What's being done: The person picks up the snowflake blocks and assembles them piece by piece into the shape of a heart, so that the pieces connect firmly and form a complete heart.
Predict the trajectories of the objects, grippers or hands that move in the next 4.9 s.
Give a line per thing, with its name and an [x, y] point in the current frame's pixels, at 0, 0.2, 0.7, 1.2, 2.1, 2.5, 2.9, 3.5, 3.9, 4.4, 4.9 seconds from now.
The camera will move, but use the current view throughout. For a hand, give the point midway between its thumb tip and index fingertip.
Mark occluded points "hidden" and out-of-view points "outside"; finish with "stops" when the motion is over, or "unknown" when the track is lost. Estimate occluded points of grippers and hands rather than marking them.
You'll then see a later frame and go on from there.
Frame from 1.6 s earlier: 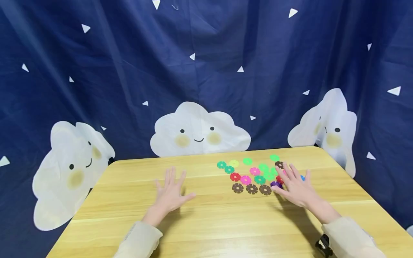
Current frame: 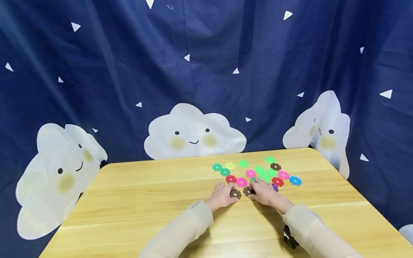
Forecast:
brown snowflake block: [236, 193] [236, 194] [237, 194] [231, 183] [233, 183] [237, 184] [238, 185] [235, 181] [231, 185] stops
brown snowflake block: [248, 191] [248, 191] [250, 193] [249, 184] [248, 183] [248, 183] [249, 184] [246, 184] [241, 190] [241, 192] [236, 194]
brown snowflake block: [262, 192] [262, 192] [262, 192] [262, 192] [262, 192] [262, 192] [262, 192] [262, 192] [262, 192] [262, 193] [256, 181]
left hand: [236, 196] [236, 197] [236, 196] [232, 183] [234, 182] [238, 182] [240, 184] [235, 180] [231, 181] [232, 183] [229, 181]
right hand: [249, 194] [248, 194] [251, 197] [247, 183] [248, 183] [248, 183] [250, 187] [259, 183] [264, 189] [262, 194] [256, 181]

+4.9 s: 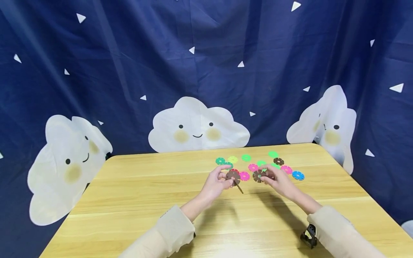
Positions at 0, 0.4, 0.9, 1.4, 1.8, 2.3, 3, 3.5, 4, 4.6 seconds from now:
brown snowflake block: [233, 178] [234, 178] [237, 180] [237, 180] [237, 179] [238, 178] [240, 172] [234, 164] [237, 167] [235, 173]
brown snowflake block: [239, 188] [240, 189] [240, 191] [239, 193] [238, 193] [239, 191] [247, 182] [244, 172] [249, 165] [247, 174]
brown snowflake block: [259, 176] [252, 173] [247, 176] [247, 177] [248, 176] [248, 175] [247, 165] [240, 153] [235, 154] [227, 177]
left hand: [232, 175] [234, 176] [236, 178] [237, 177] [238, 176] [238, 176] [240, 168] [233, 162] [227, 163] [234, 168]
right hand: [259, 175] [252, 172] [248, 176] [247, 178] [248, 179] [247, 178] [249, 164] [246, 172] [252, 166] [243, 173]

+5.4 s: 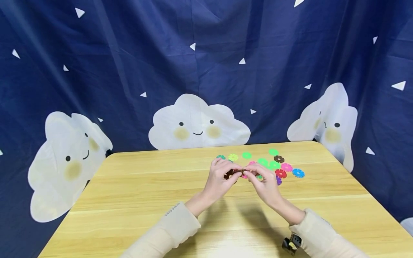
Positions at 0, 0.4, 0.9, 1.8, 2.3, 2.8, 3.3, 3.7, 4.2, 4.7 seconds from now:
brown snowflake block: [232, 172] [231, 173] [228, 172] [227, 171] [229, 172] [230, 176] [231, 181] [229, 180] [231, 180] hidden
brown snowflake block: [245, 171] [244, 171] [236, 171] [234, 168] [236, 169] [237, 169] [237, 172] [236, 172] stops
purple snowflake block: [279, 181] [279, 181] [279, 181] [275, 182] [254, 170] [249, 170] [249, 171] [246, 169] [244, 169] [241, 169]
left hand: [241, 172] [241, 172] [236, 170] [231, 167] [233, 168] [232, 167] [237, 173] [235, 172] stops
right hand: [243, 173] [244, 172] [265, 171] [273, 183] [251, 167] [246, 167] [246, 166] [245, 165] [243, 164] [240, 163]

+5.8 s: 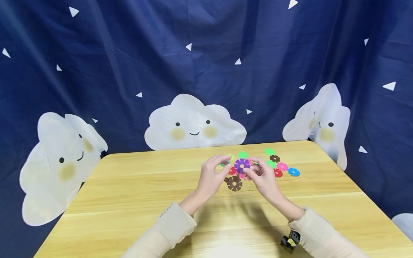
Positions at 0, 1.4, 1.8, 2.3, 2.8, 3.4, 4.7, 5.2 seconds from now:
brown snowflake block: [234, 183] [223, 185] [223, 185] [222, 185] [223, 185] [227, 188] [234, 189] [228, 192]
brown snowflake block: [237, 176] [225, 176] [226, 177] [226, 177] [225, 176] [228, 179] [231, 181] [226, 183]
brown snowflake block: [226, 181] hidden hidden hidden hidden [218, 187] [222, 192] [217, 194]
purple snowflake block: [242, 166] [229, 168] [229, 168] [229, 168] [228, 167] [230, 169] [228, 170] [224, 170]
teal snowflake block: hidden [252, 176] [252, 184] [257, 188] [246, 170] [244, 170] [238, 168] [237, 170]
left hand: [231, 162] [228, 165] [229, 165] [228, 165] [227, 164] [229, 164] [230, 165] [238, 170]
right hand: [244, 166] [250, 180] [249, 186] [253, 186] [246, 171] [244, 171] [242, 169] [240, 171]

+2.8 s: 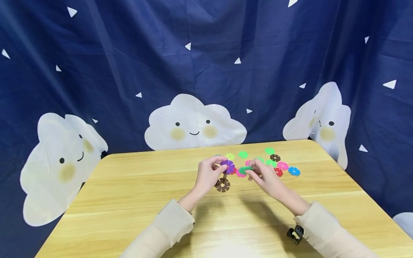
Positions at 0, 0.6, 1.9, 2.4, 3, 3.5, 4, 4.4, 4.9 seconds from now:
brown snowflake block: [223, 185] [227, 188] [234, 189] [228, 191] [221, 187] stops
brown snowflake block: hidden [218, 187] [222, 192] [216, 194] [210, 190] stops
purple snowflake block: [228, 167] [230, 168] [227, 169] [223, 169] [216, 168] stops
teal snowflake block: [246, 170] [243, 170] [238, 168] [236, 169] [227, 167] stops
pink snowflake block: [241, 173] [241, 173] [241, 173] [241, 173] [241, 173] [243, 179] [245, 184] [242, 167] [238, 166]
left hand: [227, 163] [228, 164] [230, 165] [237, 170] [230, 168] [233, 172] [232, 173] [229, 171] [231, 169]
right hand: [246, 171] [244, 171] [242, 168] [240, 171] [241, 181] [241, 180] [244, 186] [239, 165] [236, 164]

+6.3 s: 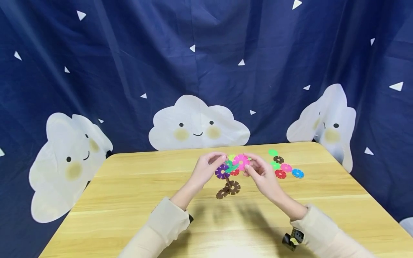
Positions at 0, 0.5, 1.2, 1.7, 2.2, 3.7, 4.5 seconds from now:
brown snowflake block: [233, 188] [233, 195] [228, 193] [228, 194] [228, 195] [236, 199] [239, 199]
brown snowflake block: [227, 180] [227, 188] [221, 188] [221, 188] [221, 189] [228, 191] [232, 192]
brown snowflake block: [223, 193] [224, 202] [219, 202] [219, 203] [219, 204] [227, 208] [232, 209]
purple snowflake block: [222, 172] [221, 183] [215, 184] [215, 184] [214, 183] [221, 184] [224, 186]
teal snowflake block: [231, 167] [227, 176] [221, 176] [221, 176] [219, 176] [228, 176] [230, 178]
pink snowflake block: [241, 162] [235, 169] [229, 168] [229, 168] [229, 169] [235, 169] [238, 169]
red snowflake block: [280, 174] [280, 174] [280, 174] [276, 180] [279, 182] [248, 169] [248, 169]
left hand: [226, 157] [234, 165] [230, 165] [229, 166] [228, 164] [234, 165] [238, 166]
right hand: [243, 162] [240, 167] [254, 167] [275, 180] [280, 186] [247, 172] [251, 173]

